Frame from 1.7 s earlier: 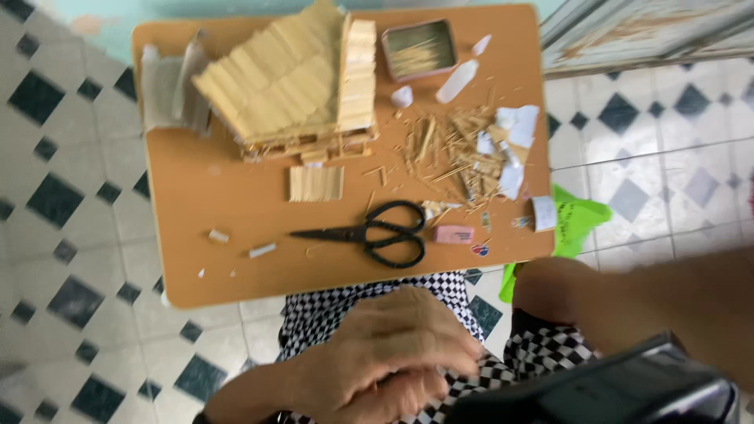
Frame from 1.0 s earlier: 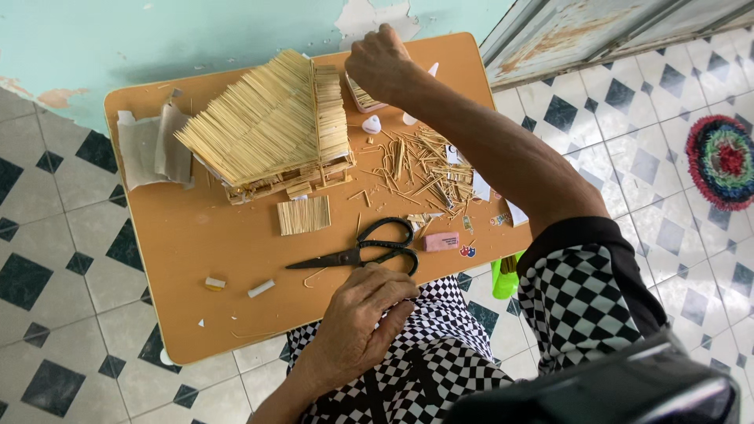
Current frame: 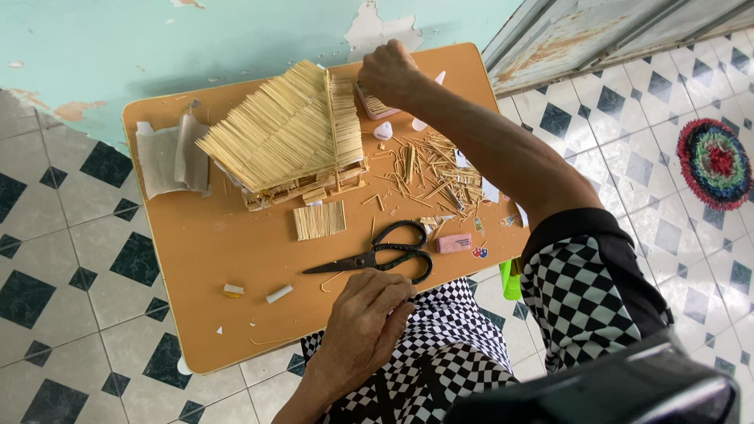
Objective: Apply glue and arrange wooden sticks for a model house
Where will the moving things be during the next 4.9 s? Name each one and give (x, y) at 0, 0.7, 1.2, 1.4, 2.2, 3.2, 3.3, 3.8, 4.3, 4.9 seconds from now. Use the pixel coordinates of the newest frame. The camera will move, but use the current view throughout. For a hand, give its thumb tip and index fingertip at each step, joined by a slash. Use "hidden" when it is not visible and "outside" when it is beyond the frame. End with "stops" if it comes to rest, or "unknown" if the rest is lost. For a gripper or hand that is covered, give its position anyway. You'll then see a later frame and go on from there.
long wooden toothpick: hidden hidden hidden hidden hidden hidden hidden (349, 247) (316, 245) (308, 267)
left hand: (411, 300)/(414, 293) (407, 300)/(408, 295) (403, 299)/(402, 291) (400, 299)/(400, 290) (399, 298)/(400, 290) (375, 279)/(374, 260) (358, 266)/(355, 246) (355, 249)/(354, 249) (308, 243)/(305, 242) (301, 265)/(294, 263)
right hand: (383, 82)/(389, 83) (385, 80)/(390, 82) (387, 82)/(391, 79) (385, 83)/(391, 81) (398, 72)/(388, 75) (409, 66)/(403, 76) (395, 111)/(405, 103) (361, 257)/(364, 250) (428, 207)/(429, 203) (384, 193)/(387, 192)

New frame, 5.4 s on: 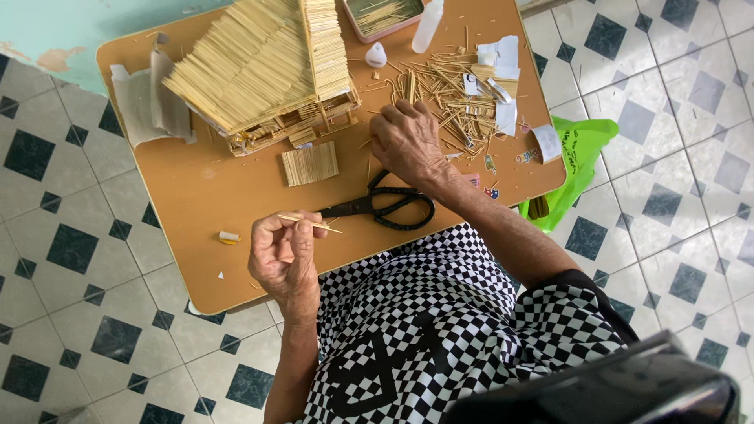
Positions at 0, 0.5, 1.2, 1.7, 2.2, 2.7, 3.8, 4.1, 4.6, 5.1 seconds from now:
long wooden toothpick: (310, 224) (337, 214) (382, 172) (346, 194) (348, 188) (344, 178) hidden hidden hidden hidden
short wooden stick piece: (366, 143) (385, 130) (395, 130) hidden hidden hidden hidden hidden hidden hidden
left hand: (302, 221)/(300, 220) (332, 209)/(327, 211) (381, 167)/(374, 169) (344, 186)/(340, 189) (348, 185)/(338, 187) (347, 179)/(340, 179) (402, 145)/(407, 142) (382, 27)/(380, 39) outside/(373, 4) outside/(387, 1)
right hand: (375, 138)/(382, 136) (394, 126)/(397, 132) (404, 129)/(401, 130) (376, 139)/(380, 136) (366, 204)/(370, 197) (481, 115)/(478, 119) (434, 67)/(436, 80) (417, 90)/(416, 97) (416, 93)/(424, 95) (432, 120)/(444, 119)

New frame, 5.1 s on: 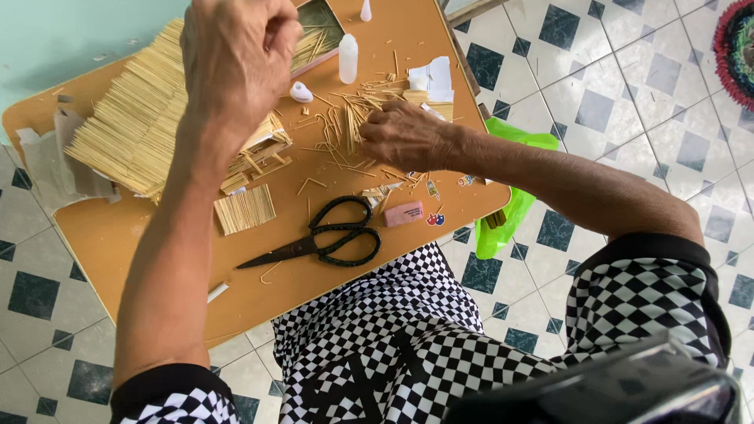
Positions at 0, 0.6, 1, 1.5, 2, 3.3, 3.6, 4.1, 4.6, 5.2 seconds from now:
thin wooden stick: hidden hidden (378, 146) (373, 148) (371, 156) (379, 168) hidden hidden hidden hidden
left hand: (275, 24)/(283, 47) (359, 143)/(360, 140) (377, 140)/(373, 144) (371, 138)/(370, 143) (365, 143)/(364, 152) (374, 150)/(372, 154) (358, 126)/(340, 123) (345, 134)/(335, 138) (346, 136)/(332, 133) (357, 142)/(353, 153)
right hand: (368, 148)/(381, 146) (374, 152)/(378, 158) (374, 152)/(378, 154) (374, 158)/(378, 158) (370, 162)/(374, 165) (382, 162)/(387, 166) (404, 150)/(411, 155) (398, 148)/(405, 152) (394, 143)/(401, 145) (369, 135)/(370, 137)

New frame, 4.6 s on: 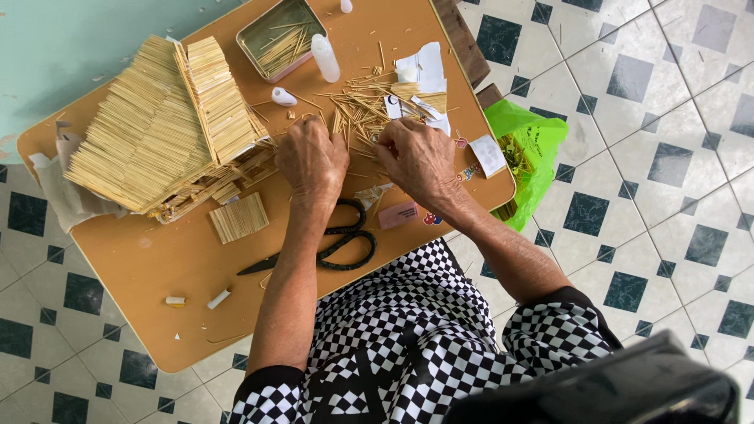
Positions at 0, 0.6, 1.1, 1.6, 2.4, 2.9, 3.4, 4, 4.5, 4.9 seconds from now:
small bundle of wooden sticks: (337, 122) (338, 144) (336, 178) (326, 212) (322, 233) (304, 244) (310, 246) (291, 257) (297, 260) (296, 270)
left hand: (335, 139)/(320, 137) (335, 151)/(330, 164) (349, 177)/(345, 186) (345, 211)/(343, 222) (346, 224)/(337, 230) (334, 232)/(331, 236) (338, 232)/(340, 234) (323, 235)/(315, 243) (322, 237)/(318, 251) (326, 248)/(326, 255)
right hand: (379, 147)/(387, 147) (341, 145)/(346, 146) (340, 164)/(339, 163) (330, 191)/(335, 198) (349, 203)/(354, 208) (332, 214)/(336, 216) (331, 224)/(332, 228) (317, 227)/(319, 225) (318, 227)/(314, 231) (315, 241)/(319, 239)

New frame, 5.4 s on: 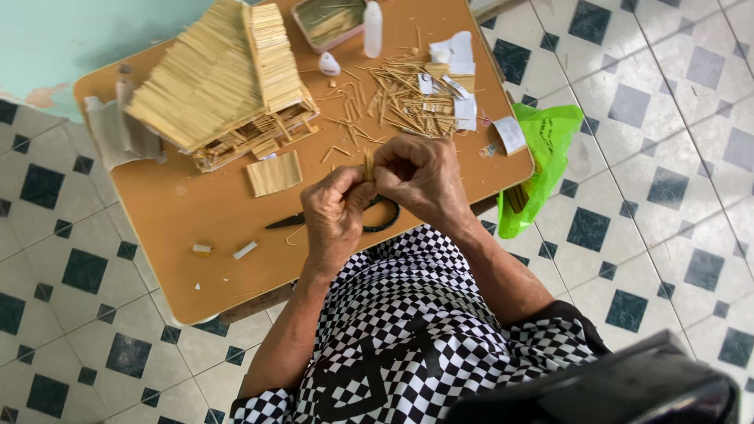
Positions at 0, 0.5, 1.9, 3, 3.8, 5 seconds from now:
small bundle of wooden sticks: (369, 167) (373, 165) (360, 204) (369, 181) (340, 144) (321, 150)
left hand: (377, 177)/(377, 186) (390, 186)/(380, 186) (353, 214)/(361, 207) (372, 191)/(368, 193) (343, 157)/(339, 161) (328, 156)/(322, 162)
right hand: (372, 167)/(374, 170) (367, 179)/(377, 180) (345, 203)/(353, 214) (374, 180)/(370, 181) (350, 139)/(342, 147) (331, 155)/(327, 155)

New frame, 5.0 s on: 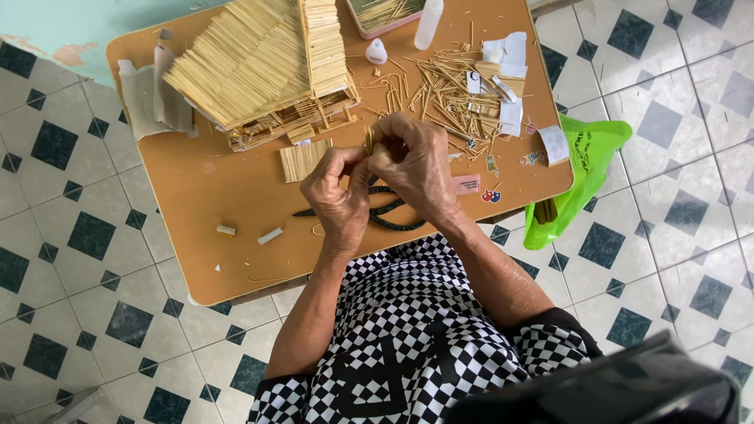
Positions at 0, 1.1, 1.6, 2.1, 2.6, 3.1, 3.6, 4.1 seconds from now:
small bundle of wooden sticks: (369, 144) (383, 176) (381, 181) (388, 186) (394, 190) (393, 192) (388, 191) (394, 195)
left hand: (377, 151)/(370, 157) (383, 156)/(383, 165) (376, 153)/(373, 163) (381, 156)/(381, 166) (388, 160)/(387, 174) (387, 160)/(387, 170) (384, 162)/(382, 173) (388, 167)/(387, 178)
right hand: (377, 150)/(373, 149) (393, 170)/(390, 171) (383, 180)/(384, 182) (390, 175)/(397, 188) (388, 173)/(391, 181) (392, 171)/(396, 184) (382, 178)/(385, 182) (389, 176)/(392, 185)

